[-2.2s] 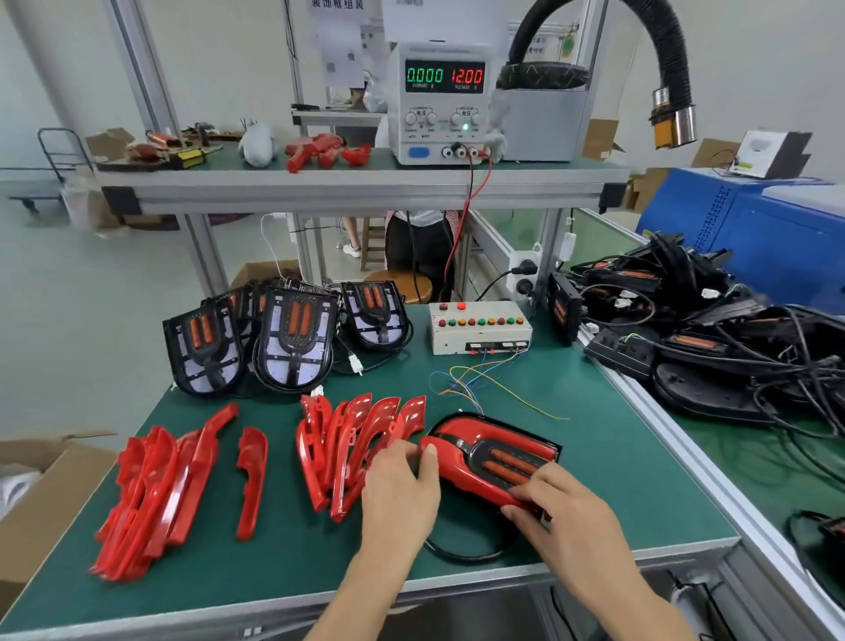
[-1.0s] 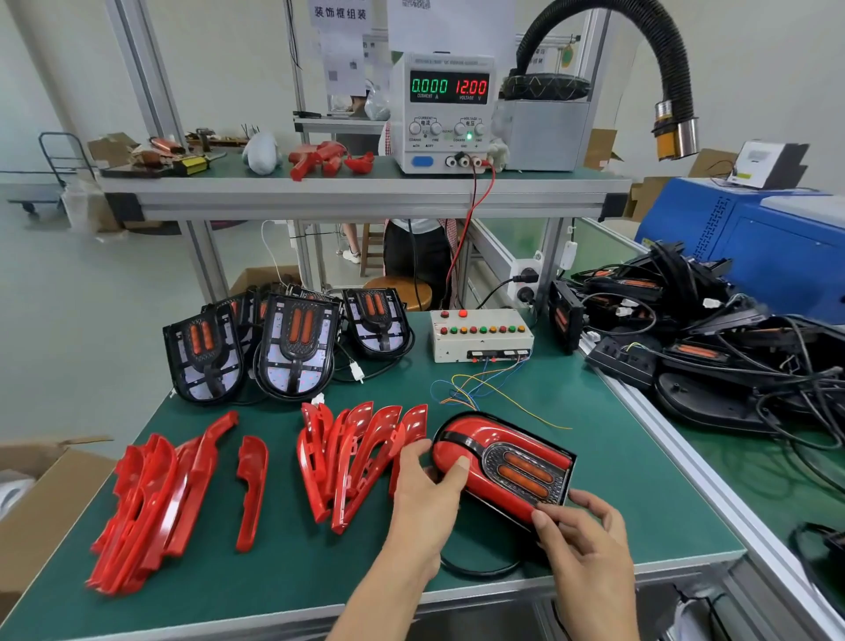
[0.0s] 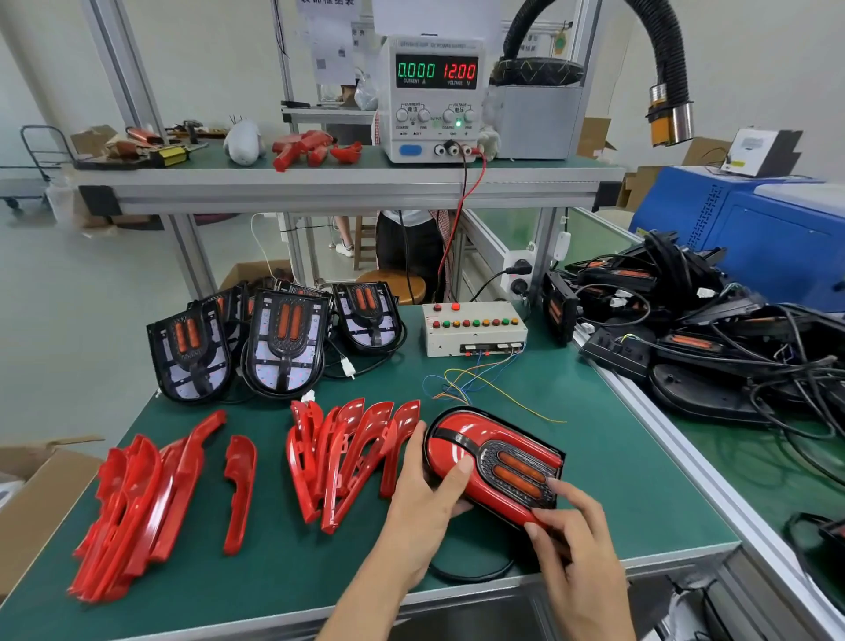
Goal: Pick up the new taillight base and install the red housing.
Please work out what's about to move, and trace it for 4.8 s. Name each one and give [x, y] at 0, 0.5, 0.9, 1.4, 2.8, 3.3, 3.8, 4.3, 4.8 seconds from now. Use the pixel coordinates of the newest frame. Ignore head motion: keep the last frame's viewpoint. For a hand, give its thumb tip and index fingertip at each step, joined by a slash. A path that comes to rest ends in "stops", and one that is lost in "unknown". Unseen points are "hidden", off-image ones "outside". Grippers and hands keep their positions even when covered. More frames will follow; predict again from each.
red and black taillight with cable: [494, 463] [491, 463] [492, 464] [493, 465] [484, 446] [486, 445] [485, 447] [484, 446] [491, 441]
left hand: [477, 458]/[430, 416] [473, 457]/[429, 417] [470, 457]/[428, 414] [433, 449]/[427, 420] [451, 435]/[419, 402] [456, 438]/[413, 402] [453, 434]/[422, 398] [455, 433]/[417, 395] [454, 439]/[463, 433]
right hand: [529, 533]/[529, 524] [525, 529]/[534, 523] [528, 534]/[537, 525] [529, 522]/[535, 518] [531, 492]/[525, 475] [531, 491]/[520, 476] [526, 489]/[515, 476] [524, 489]/[513, 479] [508, 491]/[511, 472]

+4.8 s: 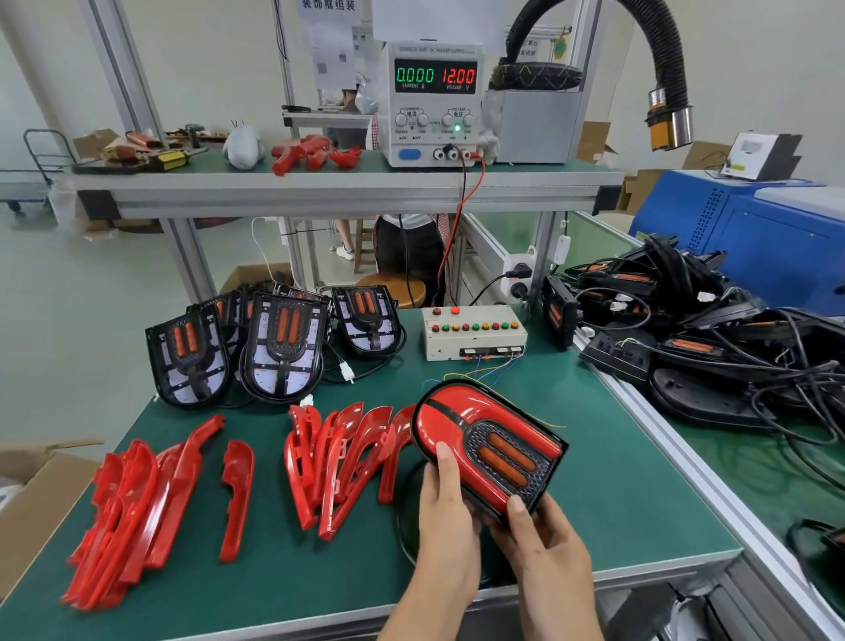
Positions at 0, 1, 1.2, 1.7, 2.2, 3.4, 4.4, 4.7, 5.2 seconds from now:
red and black taillight with cable: [490, 447] [497, 447] [490, 444] [506, 464] [511, 479] [515, 464] [480, 477] [482, 485] [482, 504]
left hand: [452, 445]/[462, 439] [473, 450]/[482, 444] [468, 437]/[470, 426] [486, 456]/[483, 441] [494, 465]/[489, 450] [471, 462]/[468, 444] [427, 427]/[445, 418] [435, 434]/[449, 427] [441, 455]/[453, 443]
right hand: [507, 497]/[511, 479] [497, 510]/[503, 491] [505, 513]/[526, 508] [445, 398]/[452, 388] [454, 421]/[463, 420] [490, 395]/[508, 411] [519, 426]/[511, 405] [512, 425]/[507, 414] [504, 457]/[500, 453]

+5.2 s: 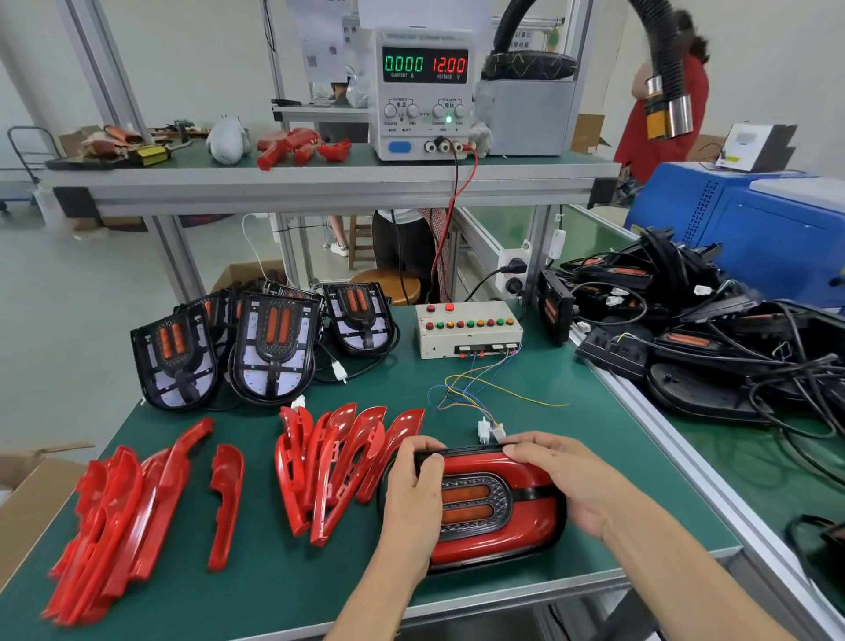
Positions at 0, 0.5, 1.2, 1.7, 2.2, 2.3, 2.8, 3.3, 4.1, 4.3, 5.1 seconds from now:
left hand: [436, 456]/[447, 444] [435, 455]/[450, 448] [422, 459]/[444, 449] [421, 461]/[442, 450] [425, 451]/[441, 449] [425, 452]/[442, 449] [428, 450]/[442, 445] [430, 450]/[442, 446] [436, 441]/[447, 440] [438, 441]/[448, 440] [443, 438]/[448, 439]
right hand: [500, 457]/[496, 453] [500, 456]/[499, 452] [522, 460]/[501, 441] [519, 463]/[498, 441] [513, 454]/[498, 445] [508, 451]/[494, 450] [502, 459]/[493, 453] [501, 458]/[494, 453] [495, 454]/[495, 455] [495, 453]/[495, 455] [498, 439]/[493, 454]

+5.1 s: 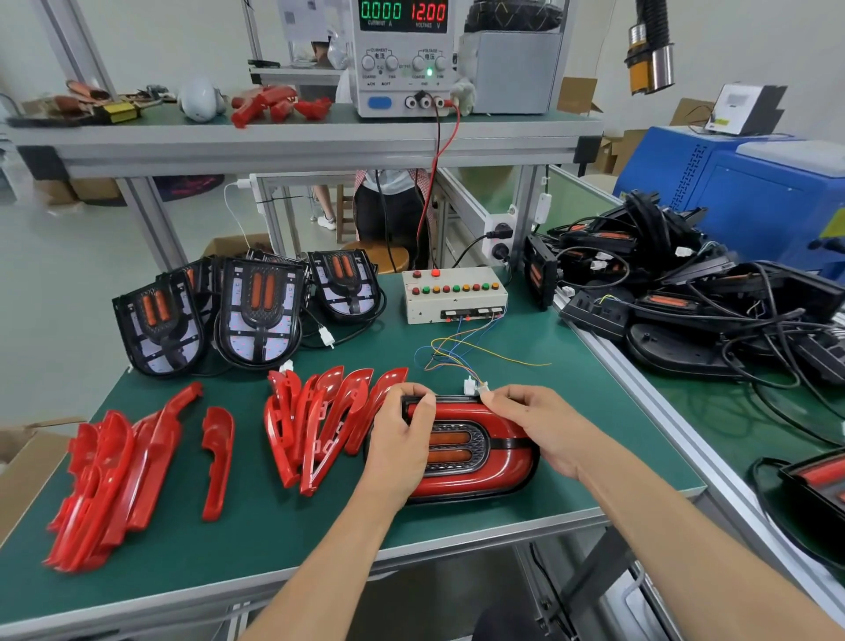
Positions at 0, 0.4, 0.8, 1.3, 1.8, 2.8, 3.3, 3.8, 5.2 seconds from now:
red and black taillight with cable: [462, 449] [463, 449] [462, 447] [458, 447] [456, 447] [461, 449] [462, 450] [466, 451] [540, 459]
left hand: [427, 393]/[432, 394] [431, 391]/[435, 393] [430, 389]/[434, 394] [422, 388]/[429, 394] [431, 390]/[433, 393] [435, 396]/[433, 399] [440, 393]/[436, 397] [421, 399]/[437, 398] [445, 421]/[448, 410]
right hand: [479, 393]/[476, 407] [508, 413]/[485, 399] [506, 410]/[486, 397] [501, 410]/[484, 397] [485, 404]/[477, 400] [465, 407]/[474, 416] [465, 399]/[476, 418] [506, 409]/[489, 407] [563, 403]/[549, 416]

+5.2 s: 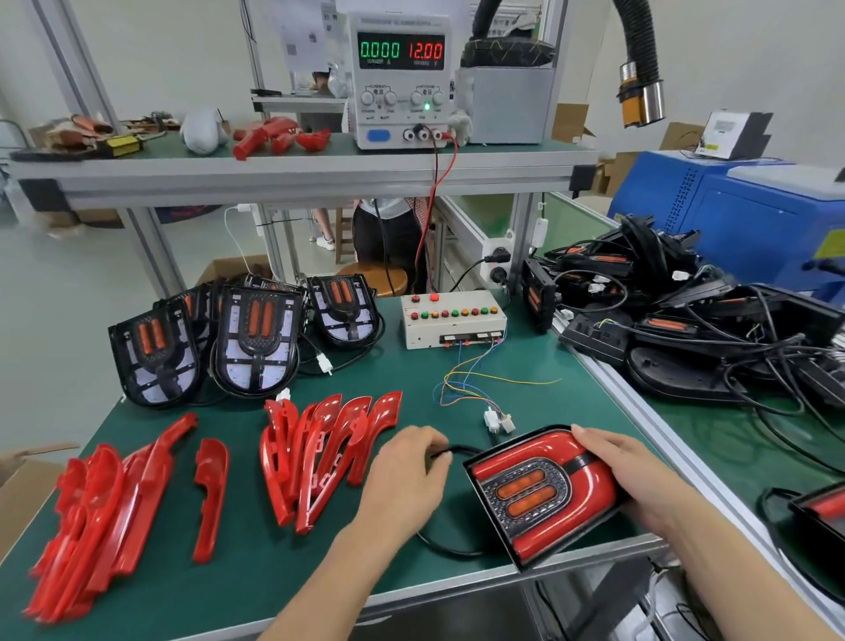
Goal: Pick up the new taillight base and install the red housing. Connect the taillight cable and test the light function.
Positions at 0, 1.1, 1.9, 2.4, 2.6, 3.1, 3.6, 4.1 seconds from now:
white test connector with colored wires: [504, 422] [504, 422] [485, 407] [470, 363] [464, 364] [464, 368] [461, 378] [462, 381]
left hand: [445, 453]/[449, 441] [479, 410]/[460, 408] [489, 413]/[487, 402] [466, 358]/[474, 362] [462, 358]/[472, 361] [461, 380]/[475, 359] [457, 384]/[454, 372] [456, 383]/[453, 375]
right hand: [566, 433]/[552, 447] [538, 409]/[530, 423] [491, 390]/[491, 390] [481, 387]/[482, 387] [472, 386]/[472, 386] [471, 386]/[475, 386] [469, 390]/[469, 395] [469, 389]/[469, 393]

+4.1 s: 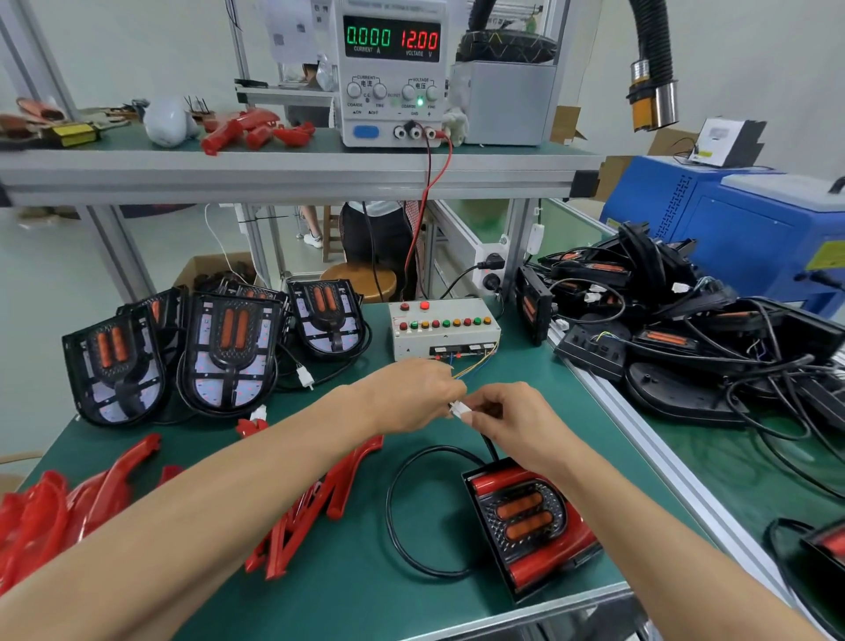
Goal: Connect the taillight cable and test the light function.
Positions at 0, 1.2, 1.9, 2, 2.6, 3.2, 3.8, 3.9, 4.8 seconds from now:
red and black taillight with cable: [532, 522] [512, 448] [521, 439] stops
white test connector with colored wires: [454, 406] hidden [475, 411] stops
left hand: [448, 404]/[445, 396] [462, 476]/[473, 485] [437, 337]/[439, 340] [440, 343]/[437, 336] [444, 351]/[430, 336] [426, 346]/[416, 328] [417, 352]/[418, 326] stops
right hand: [462, 412]/[461, 416] [560, 477]/[546, 474] [564, 453]/[540, 456] [565, 455]/[543, 458] [568, 456]/[544, 451] [566, 454]/[545, 456] stops

